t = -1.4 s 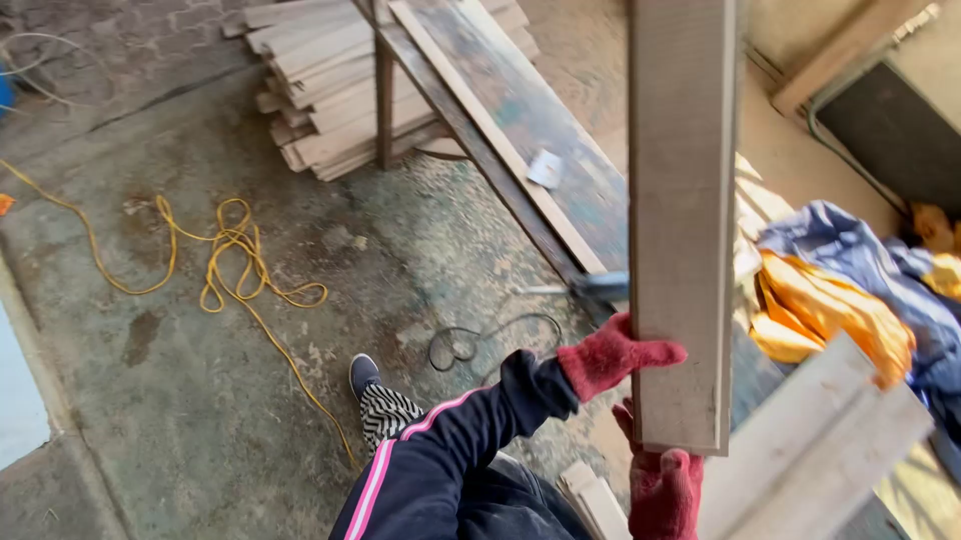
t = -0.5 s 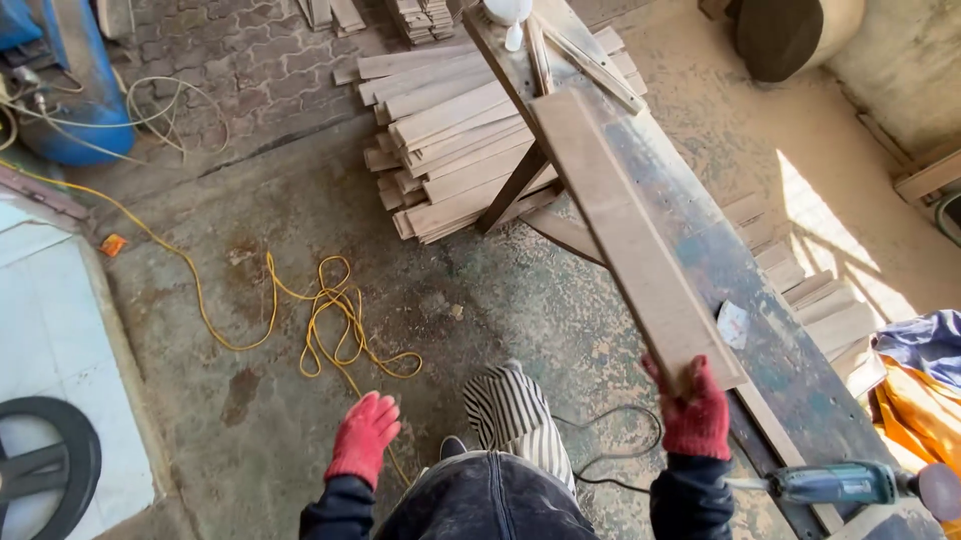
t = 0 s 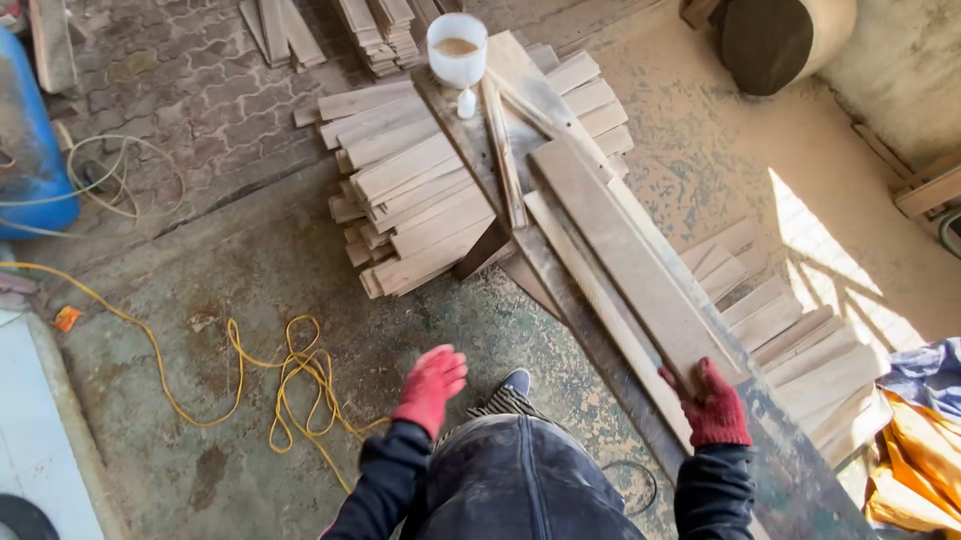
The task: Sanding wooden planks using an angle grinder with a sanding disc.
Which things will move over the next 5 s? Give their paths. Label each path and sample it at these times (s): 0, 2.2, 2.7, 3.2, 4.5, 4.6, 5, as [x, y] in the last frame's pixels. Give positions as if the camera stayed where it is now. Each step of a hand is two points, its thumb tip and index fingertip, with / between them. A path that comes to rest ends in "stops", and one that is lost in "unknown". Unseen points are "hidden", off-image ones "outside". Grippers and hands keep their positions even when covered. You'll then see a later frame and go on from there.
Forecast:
wide wooden plank with profiled edges: [637, 270] [672, 236] [667, 180] stops
teal angle grinder with sanding disc: hidden hidden outside [655, 354] [619, 387] [616, 383] [606, 355]
left hand: [446, 355]/[450, 347] [697, 381]/[699, 334] [729, 436]/[729, 440] [691, 230]/[705, 254] [664, 283]/[665, 322] [658, 286]/[658, 318] [650, 248]/[660, 288]

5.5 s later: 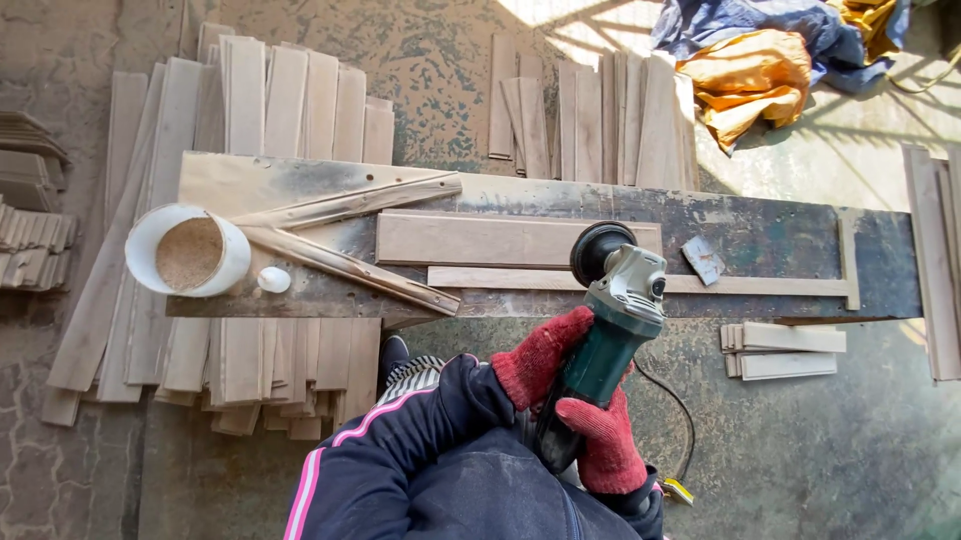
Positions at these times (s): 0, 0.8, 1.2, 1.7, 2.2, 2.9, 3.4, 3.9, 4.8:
teal angle grinder with sanding disc: [604, 347] [608, 334] [643, 327] [608, 330] [535, 313] [558, 303] [545, 303] [521, 303] [471, 303]
left hand: [588, 314]/[620, 341] [646, 376]/[634, 340] [656, 376]/[639, 342] [638, 368]/[623, 326] [568, 329]/[545, 313] [586, 317]/[563, 306] [578, 323]/[556, 304] [553, 316]/[531, 300] [503, 307]/[485, 299]
right hand: [565, 411]/[574, 356] [588, 339]/[646, 314] [632, 326]/[691, 308] [579, 415]/[583, 380] [517, 368]/[536, 351] [542, 355]/[558, 343] [530, 351]/[548, 336] [510, 350]/[528, 333] [456, 362]/[473, 337]

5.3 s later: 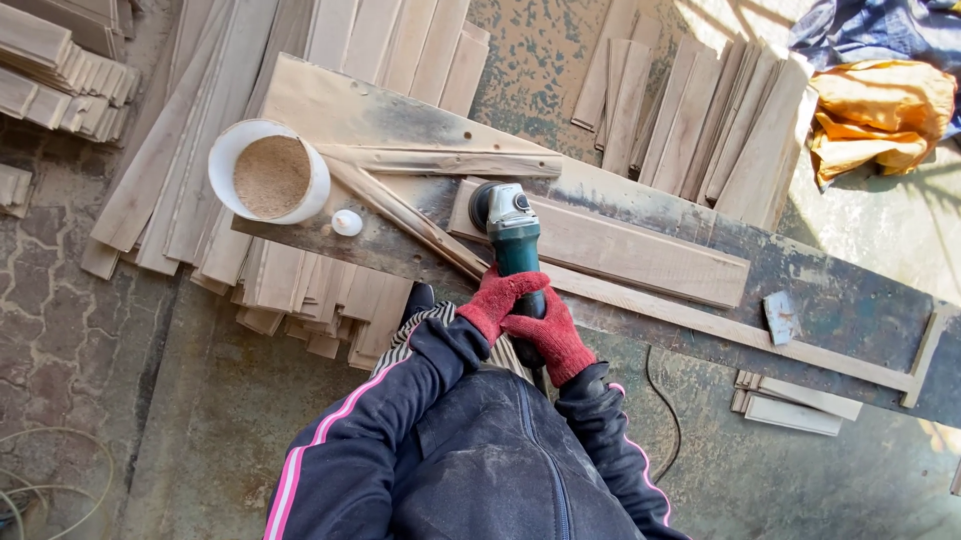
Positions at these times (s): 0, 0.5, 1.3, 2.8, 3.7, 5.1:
teal angle grinder with sanding disc: [517, 264] [570, 277] [614, 297] [540, 288] [532, 289] [613, 293]
left hand: [547, 276]/[524, 260] [598, 293]/[575, 274] [646, 320]/[620, 296] [564, 305]/[547, 284] [555, 302]/[538, 284] [635, 312]/[615, 289]
right hand: [494, 327]/[516, 299] [543, 335]/[563, 314] [586, 344]/[604, 330] [515, 346]/[537, 329] [511, 350]/[531, 328] [569, 342]/[590, 333]

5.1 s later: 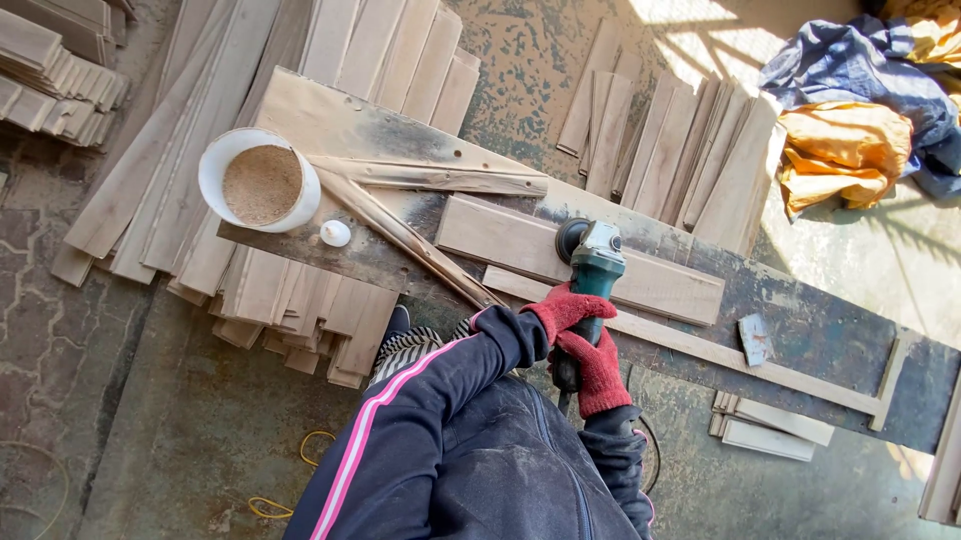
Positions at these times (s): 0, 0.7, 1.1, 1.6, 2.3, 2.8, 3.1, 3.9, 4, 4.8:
teal angle grinder with sanding disc: [589, 294] [502, 270] [528, 275] [578, 293] [482, 281] [584, 303] [593, 302] [567, 298] [586, 306] [497, 274]
left hand: [610, 313]/[590, 294] [524, 282]/[510, 268] [548, 291]/[534, 276] [597, 312]/[581, 297] [505, 290]/[492, 282] [605, 316]/[592, 305] [614, 315]/[598, 302] [591, 314]/[574, 303] [608, 318]/[592, 306] [521, 277]/[503, 276]
right hand: [547, 338]/[566, 331] [482, 329]/[502, 310] [501, 333]/[521, 317] [543, 338]/[561, 330] [458, 337]/[481, 313] [557, 347]/[572, 339] [563, 344]/[576, 337] [542, 349]/[558, 337] [554, 353]/[570, 342] [478, 336]/[498, 313]

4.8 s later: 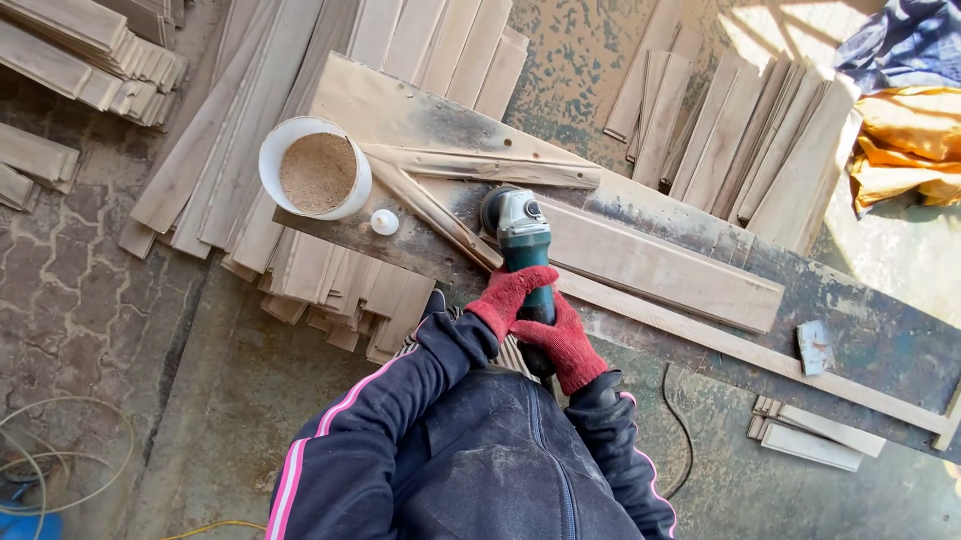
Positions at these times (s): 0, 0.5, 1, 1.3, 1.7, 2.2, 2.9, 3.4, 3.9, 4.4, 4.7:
wide wooden plank with profiled edges: [634, 262] [634, 262] [634, 262] [634, 262] [634, 262] [656, 204] [633, 233] [607, 222] [619, 267] stops
teal angle grinder with sanding disc: [527, 267] [579, 275] [629, 300] [615, 309] [739, 420] outside [785, 529] [763, 533] [750, 442] [613, 327] [615, 325]
left hand: [552, 270]/[534, 266] [600, 283]/[584, 275] [653, 316]/[637, 302] [655, 336]/[637, 305] [667, 377]/[679, 347] [730, 215]/[714, 182] [756, 266]/[768, 255] [774, 317]/[796, 299] [728, 435]/[736, 410] [638, 334]/[622, 314] [638, 332]/[622, 316]
right hand: [505, 333]/[526, 308] [554, 328]/[573, 311] [594, 351]/[611, 339] [573, 379]/[594, 347] [675, 454]/[693, 406] outside [737, 531]/[745, 498] [722, 532]/[731, 505] [710, 467]/[712, 433] [575, 368]/[595, 349] [576, 361]/[595, 345]

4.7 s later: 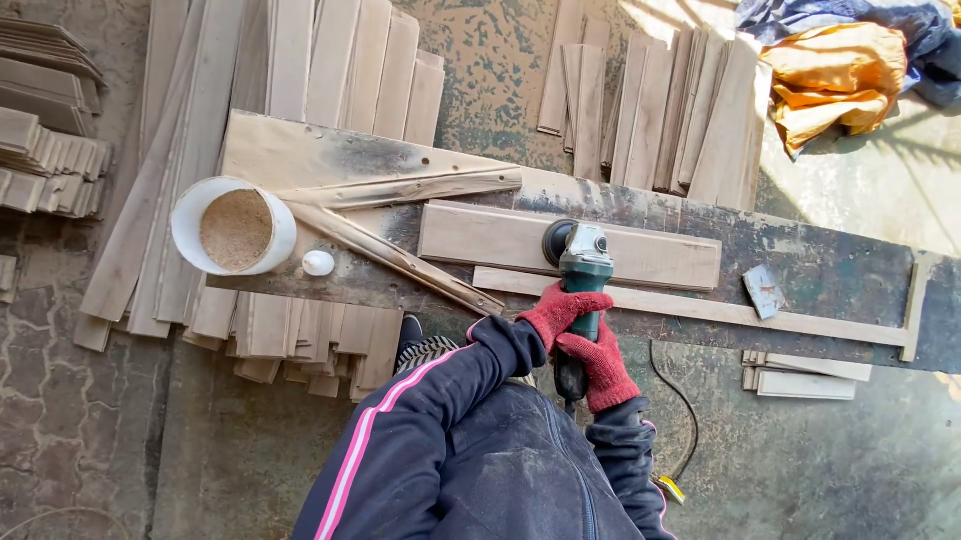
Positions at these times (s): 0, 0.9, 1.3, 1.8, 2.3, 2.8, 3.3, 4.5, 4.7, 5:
teal angle grinder with sanding disc: [581, 300] [520, 283] [485, 274] [513, 275] [594, 283] [564, 282] [489, 279] [492, 263] [533, 266] [587, 281]
left hand: [606, 302]/[591, 291] [543, 279]/[531, 273] [513, 262]/[499, 262] [538, 269]/[526, 265] [616, 283]/[603, 275] [588, 284]/[575, 277] [515, 273]/[505, 269] [516, 256]/[501, 256] [559, 261]/[545, 258] [611, 283]/[598, 277]
right hand: [546, 342]/[564, 323] [497, 335]/[511, 310] [460, 328]/[475, 302] [493, 329]/[510, 304] [569, 328]/[584, 310] [536, 333]/[552, 311] [472, 335]/[487, 306] [470, 316]/[487, 286] [510, 315]/[527, 294] [555, 322]/[573, 309]

